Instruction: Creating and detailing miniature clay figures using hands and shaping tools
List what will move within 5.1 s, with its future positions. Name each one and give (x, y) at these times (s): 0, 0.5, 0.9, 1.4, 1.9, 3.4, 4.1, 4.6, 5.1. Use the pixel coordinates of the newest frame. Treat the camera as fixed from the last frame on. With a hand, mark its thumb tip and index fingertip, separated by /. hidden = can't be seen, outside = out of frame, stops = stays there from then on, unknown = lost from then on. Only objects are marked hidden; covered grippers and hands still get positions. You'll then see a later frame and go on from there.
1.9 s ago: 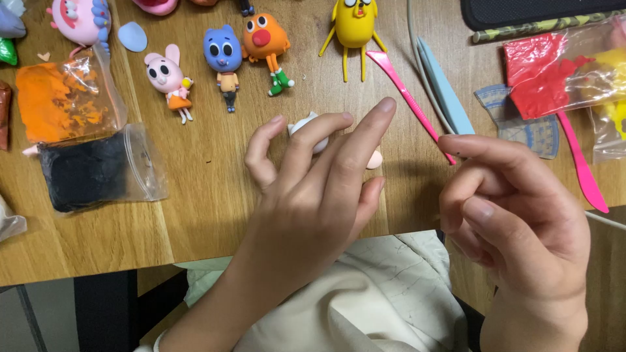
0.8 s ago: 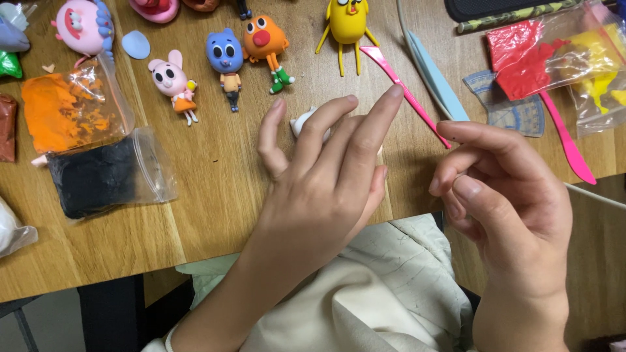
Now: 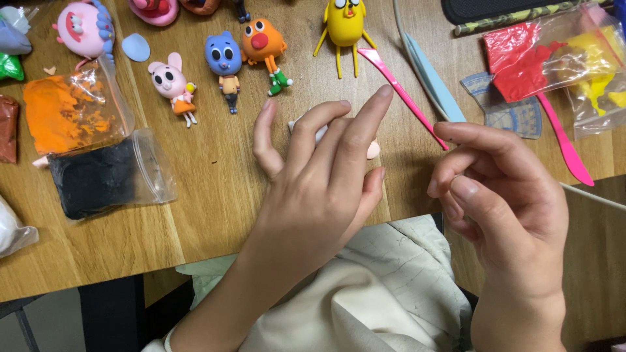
peach clay oval: (373, 150) (373, 156) (373, 165) (382, 183) (376, 271) (274, 260) (260, 272) (269, 276) (283, 283)
tiny black clay dot: (451, 138) (450, 139) hidden hidden hidden hidden (320, 230) hidden hidden
tiny black clay dot: hidden hidden hidden hidden hidden (220, 133) (175, 131) (161, 122) (198, 95)
left hand: (368, 157)/(383, 95) (365, 155)/(389, 101) (368, 158)/(390, 110) (377, 175)/(389, 129) (383, 296)/(320, 164) (140, 205)/(244, 107) (77, 250)/(197, 97) (68, 255)/(187, 95) (69, 254)/(216, 81)
right hand: (458, 179)/(444, 132) (460, 181)/(446, 133) (459, 181)/(444, 132) (444, 188)/(442, 136) (395, 264)/(401, 182) (296, 254)/(322, 203) (348, 303)/(320, 213) (339, 313)/(335, 208) (348, 327)/(342, 234)

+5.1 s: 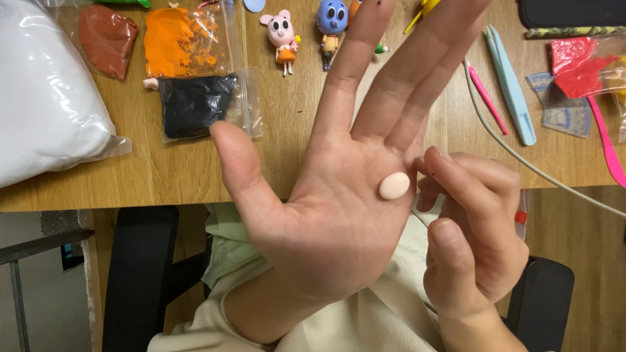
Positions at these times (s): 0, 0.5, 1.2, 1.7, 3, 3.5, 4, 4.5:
tiny black clay dot: (379, 3) (374, 9) (366, 18) (367, 23) (371, 19) (391, 23) (414, 28) (438, 33)
left hand: (211, 134)/(383, 1) (200, 158)/(381, 1) (230, 141)/(367, 9) (236, 131)/(369, 12) (235, 123)/(375, 15) (218, 108)/(394, 5) (225, 100)/(403, 7) (281, 71)/(447, 31)
right hand: (451, 227)/(439, 161) (440, 228)/(438, 178) (424, 214)/(422, 174) (423, 209)/(420, 168) (422, 209)/(427, 168) (449, 221)/(459, 173) (423, 227)/(421, 188) (450, 230)/(448, 185)

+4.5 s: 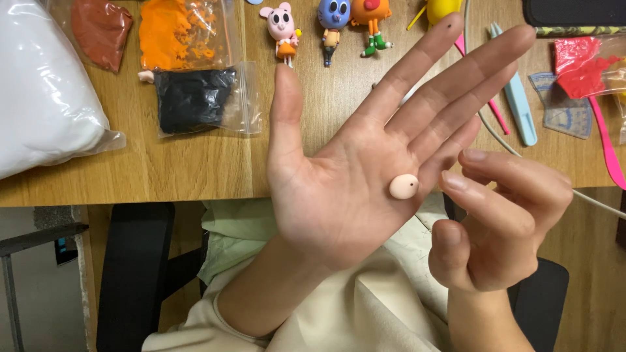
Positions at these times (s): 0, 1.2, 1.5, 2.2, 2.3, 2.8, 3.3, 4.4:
peach clay oval: (403, 186) (401, 234) (399, 234) (388, 230) (389, 232) (395, 229) (382, 218) (381, 215)
tiny black clay dot: (412, 184) (409, 234) (406, 232) (397, 230) (398, 230) (403, 229) (389, 217) (387, 214)
tiny black clay dot: (450, 26) (479, 116) hidden hidden hidden hidden hidden hidden
left hand: (284, 64)/(459, 24) (315, 112)/(478, 117) (315, 112)/(477, 126) (305, 110)/(466, 128) (306, 114)/(467, 135) (305, 109)/(479, 126) (281, 102)/(450, 100) (286, 105)/(442, 95)
right hand: (455, 230)/(453, 184) (538, 144)/(527, 117) (499, 103)/(497, 108) (469, 121)/(475, 106) (473, 125)/(475, 106) (520, 110)/(499, 107) (542, 106)/(512, 113) (525, 124)/(503, 125)

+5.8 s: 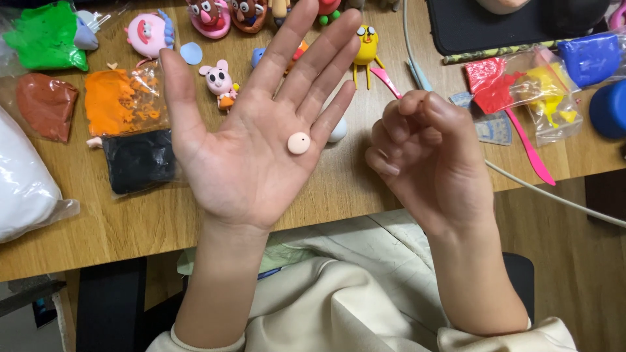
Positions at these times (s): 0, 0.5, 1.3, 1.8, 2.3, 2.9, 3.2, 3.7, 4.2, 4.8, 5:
peach clay oval: (298, 143) (299, 144) (300, 146) (298, 145) (293, 146) (294, 148) (290, 146) (288, 144) (295, 150) (303, 164) (307, 168)
tiny black clay dot: (303, 139) (303, 141) (304, 142) (301, 141) (298, 142) (298, 145) (294, 143) (293, 141) (300, 147) (308, 163) (313, 168)
tiny black clay dot: hidden hidden hidden hidden hidden hidden (459, 185) (444, 212) (382, 203) (330, 195) (325, 191)
left hand: (167, 56)/(313, 6) (169, 58)/(312, 11) (174, 59)/(313, 16) (170, 60)/(310, 14) (167, 64)/(305, 19) (165, 65)/(307, 18) (157, 63)/(302, 17) (157, 63)/(300, 17) (173, 60)/(321, 25) (181, 71)/(360, 50) (190, 71)/(360, 54)
right hand: (428, 102)/(410, 113) (437, 108)/(402, 113) (422, 116)/(406, 120) (406, 120)/(403, 128) (388, 112)/(377, 107) (432, 167)/(394, 168) (465, 184)/(462, 284) (468, 274)/(461, 267) (371, 193)/(398, 230) (332, 195)/(356, 191) (326, 188)/(346, 191)

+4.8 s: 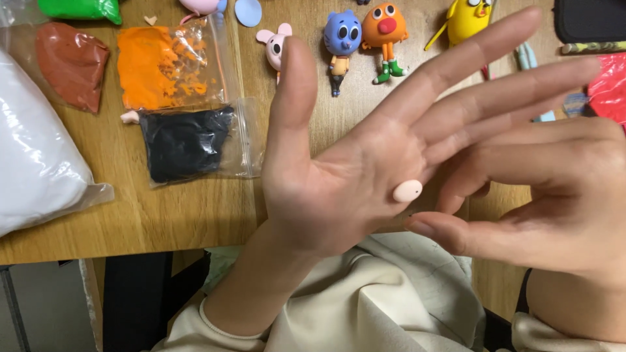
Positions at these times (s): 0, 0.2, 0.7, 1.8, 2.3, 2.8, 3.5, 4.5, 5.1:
peach clay oval: (408, 191) (406, 192) (408, 200) (386, 162) (385, 161) (383, 159) (381, 163) (384, 159) (389, 163)
pink ball-tipped sculpting tool: (499, 100) (499, 100) (499, 100) (499, 100) (499, 100) (502, 118) (500, 166) (491, 205) (470, 235)
tiny black clay dot: (417, 191) (416, 194) (417, 201) (393, 159) (393, 159) (390, 156) (389, 160) (391, 156) (396, 160)
left hand: (272, 52)/(503, 33) (276, 48)/(496, 37) (278, 58)/(491, 40) (254, 25)/outside (260, 28)/outside (259, 29)/outside (257, 34)/outside (267, 35)/outside (248, 41)/outside
right hand: (415, 216)/(447, 216) (410, 209)/(435, 215) (409, 210)/(427, 210) outside/(531, 193) outside/(563, 182) (589, 246)/(545, 169) (581, 265)/(522, 201) (482, 284)/(508, 208) (437, 285)/(539, 249)

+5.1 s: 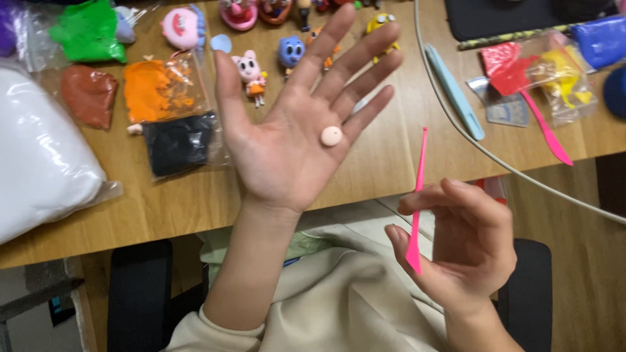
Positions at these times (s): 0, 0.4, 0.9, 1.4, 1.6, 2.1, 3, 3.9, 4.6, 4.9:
peach clay oval: (331, 136) (325, 131) (310, 121) (306, 119) (306, 118) (304, 119) (317, 126) (321, 125) (333, 133) (335, 137)
pink ball-tipped sculpting tool: (418, 198) (414, 193) (377, 182) (373, 179) (373, 180) (371, 180) (395, 178) (374, 108) (416, 131) (416, 131)
tiny black clay dot: (335, 133) (330, 129) (314, 118) (311, 117) (311, 116) (309, 116) (321, 124) (325, 122) (337, 129) (341, 135)
left hand: (218, 57)/(350, 13) (207, 81)/(334, 11) (197, 105)/(324, 11) (198, 103)/(326, 12) (197, 102)/(326, 12) (197, 101)/(325, 13) (200, 95)/(323, 16) (202, 64)/(325, 11) (215, 46)/(353, 1) (226, 52)/(372, 12)
right hand: (391, 235)/(452, 186) (472, 196)/(465, 150) (418, 167)/(431, 146) (408, 167)/(421, 144) (406, 167)/(421, 145) (400, 164)/(418, 144) (452, 176)/(444, 146) (445, 129)/(413, 127) (420, 114)/(428, 192) (368, 162)/(389, 194)

